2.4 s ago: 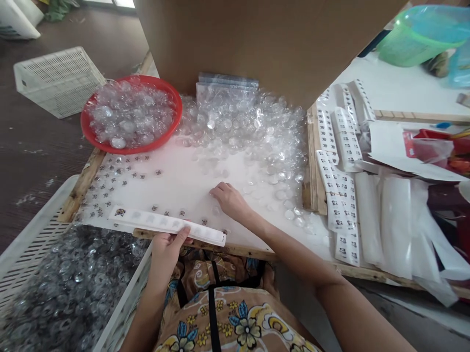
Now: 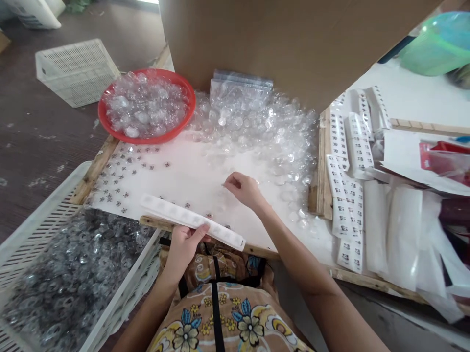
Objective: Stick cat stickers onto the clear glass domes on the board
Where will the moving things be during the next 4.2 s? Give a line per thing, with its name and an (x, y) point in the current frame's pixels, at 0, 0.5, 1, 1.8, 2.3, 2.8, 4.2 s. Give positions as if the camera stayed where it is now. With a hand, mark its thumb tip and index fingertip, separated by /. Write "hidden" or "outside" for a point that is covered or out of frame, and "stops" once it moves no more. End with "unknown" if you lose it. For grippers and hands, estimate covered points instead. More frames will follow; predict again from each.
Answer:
stack of cat sticker strips: (193, 221) (195, 221) (199, 230) (143, 235) (171, 213) (180, 215) (164, 219)
white sticker backing strip: hidden hidden hidden hidden (442, 206) (406, 235) (406, 235)
left hand: (212, 223)/(212, 226) (213, 224)/(213, 225) (208, 231)/(212, 227) (201, 217)/(200, 211) (206, 212)/(202, 208) (205, 213)/(201, 208) (188, 216)/(188, 213)
right hand: (226, 183)/(227, 185) (223, 189)/(220, 191) (215, 180)/(210, 178) (214, 211)/(212, 215) (453, 213)/(443, 209) (271, 206)/(269, 192) (240, 202)/(238, 201)

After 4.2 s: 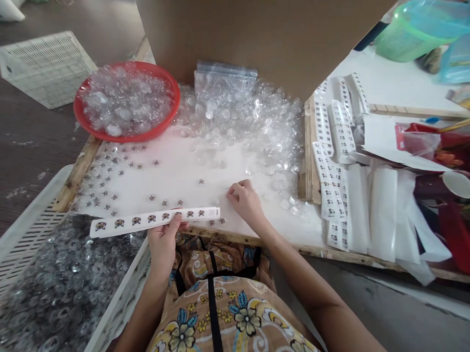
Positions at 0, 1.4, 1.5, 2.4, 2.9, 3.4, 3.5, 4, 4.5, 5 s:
stack of cat sticker strips: (156, 220) (155, 222) (158, 221) (167, 216) (167, 219) (165, 218) (165, 217) (170, 219) (173, 216) (176, 214)
left hand: (180, 214)/(180, 212) (179, 218)/(179, 218) (181, 218)/(181, 217) (186, 214)/(187, 215) (187, 217)/(188, 217) (185, 215)/(186, 215) (185, 215)/(186, 215) (189, 218)/(190, 217) (191, 216)/(192, 215) (179, 213)/(187, 215)
right hand: (232, 195)/(230, 195) (216, 201)/(214, 199) (218, 200)/(214, 196) (229, 183)/(227, 184) (219, 176)/(216, 168) (228, 168)/(228, 163) (230, 167)/(231, 163) (225, 186)/(221, 179) (202, 207)/(200, 201) (203, 206)/(200, 209)

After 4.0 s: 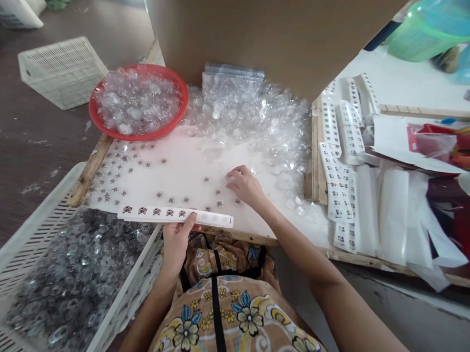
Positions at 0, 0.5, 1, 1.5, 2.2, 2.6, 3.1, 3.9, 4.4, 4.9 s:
stack of cat sticker strips: (176, 215) (180, 212) (183, 210) (178, 216) (192, 212) (187, 213) (187, 214) (194, 216) stops
left hand: (194, 214)/(195, 214) (196, 212)/(198, 212) (185, 209)/(193, 211) (179, 212)/(186, 212) (194, 215)/(200, 217) (182, 212)/(193, 215) (183, 211)/(197, 213) (207, 221)/(206, 230) (205, 220)/(206, 219) (206, 221)/(208, 222)
right hand: (230, 184)/(226, 178) (207, 204)/(205, 198) (209, 202)/(206, 205) (218, 183)/(216, 184) (199, 209)/(196, 208) (218, 184)/(220, 186) (228, 181)/(225, 181) (199, 208)/(197, 213) (237, 168)/(238, 169) (238, 175)/(235, 170)

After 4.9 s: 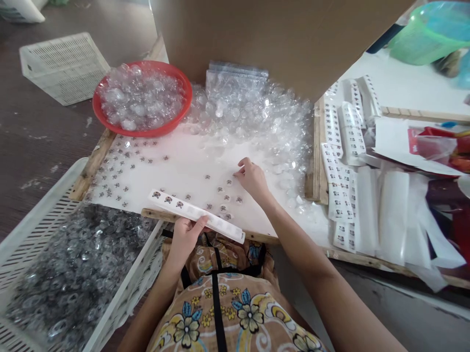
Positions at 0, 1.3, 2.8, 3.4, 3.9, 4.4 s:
right hand: (241, 173)/(238, 168) (221, 170)/(220, 162) (241, 165)/(237, 165) (214, 165)/(209, 162) (228, 160)/(227, 161) (202, 191)/(200, 187)

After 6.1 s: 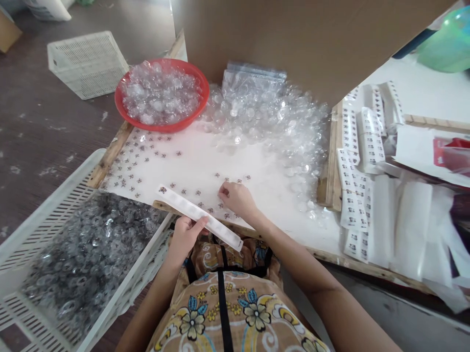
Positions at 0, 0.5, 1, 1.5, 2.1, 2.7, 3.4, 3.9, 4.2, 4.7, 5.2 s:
stack of cat sticker strips: (200, 217) (200, 214) (197, 214) (179, 216) (197, 213) (200, 216) (197, 218) (203, 219) (201, 222) (191, 219) (193, 221)
left hand: (211, 217)/(210, 219) (211, 215)/(210, 216) (207, 213)/(206, 214) (192, 216)/(193, 214) (208, 213)/(207, 214) (210, 216)/(209, 221) (206, 217)/(209, 220) (212, 220)/(209, 231) (211, 221)/(208, 232) (202, 219)/(203, 223) (203, 221)/(203, 225)
right hand: (223, 194)/(220, 195) (223, 186)/(218, 180) (198, 201)/(201, 176) (183, 167)/(180, 153) (230, 161)/(224, 151) (216, 172)/(208, 163) (213, 171)/(209, 169) (171, 197)/(174, 192) (177, 193)/(178, 192) (212, 190)/(215, 192) (211, 195)/(210, 197)

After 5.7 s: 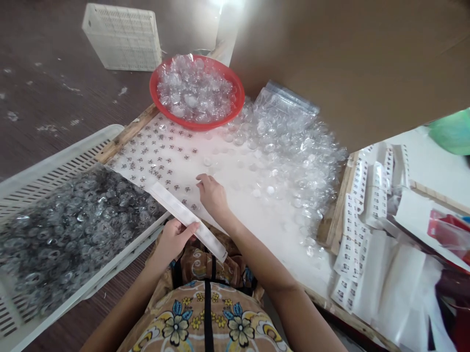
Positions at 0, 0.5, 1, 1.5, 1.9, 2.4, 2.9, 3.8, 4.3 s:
right hand: (200, 185)/(196, 179) (217, 187)/(219, 189) (208, 177)/(206, 169) (222, 179)/(225, 172) (232, 176)/(235, 170) (217, 173)/(212, 170) (202, 195)/(199, 188) (200, 184)/(199, 177) (199, 178)/(198, 171)

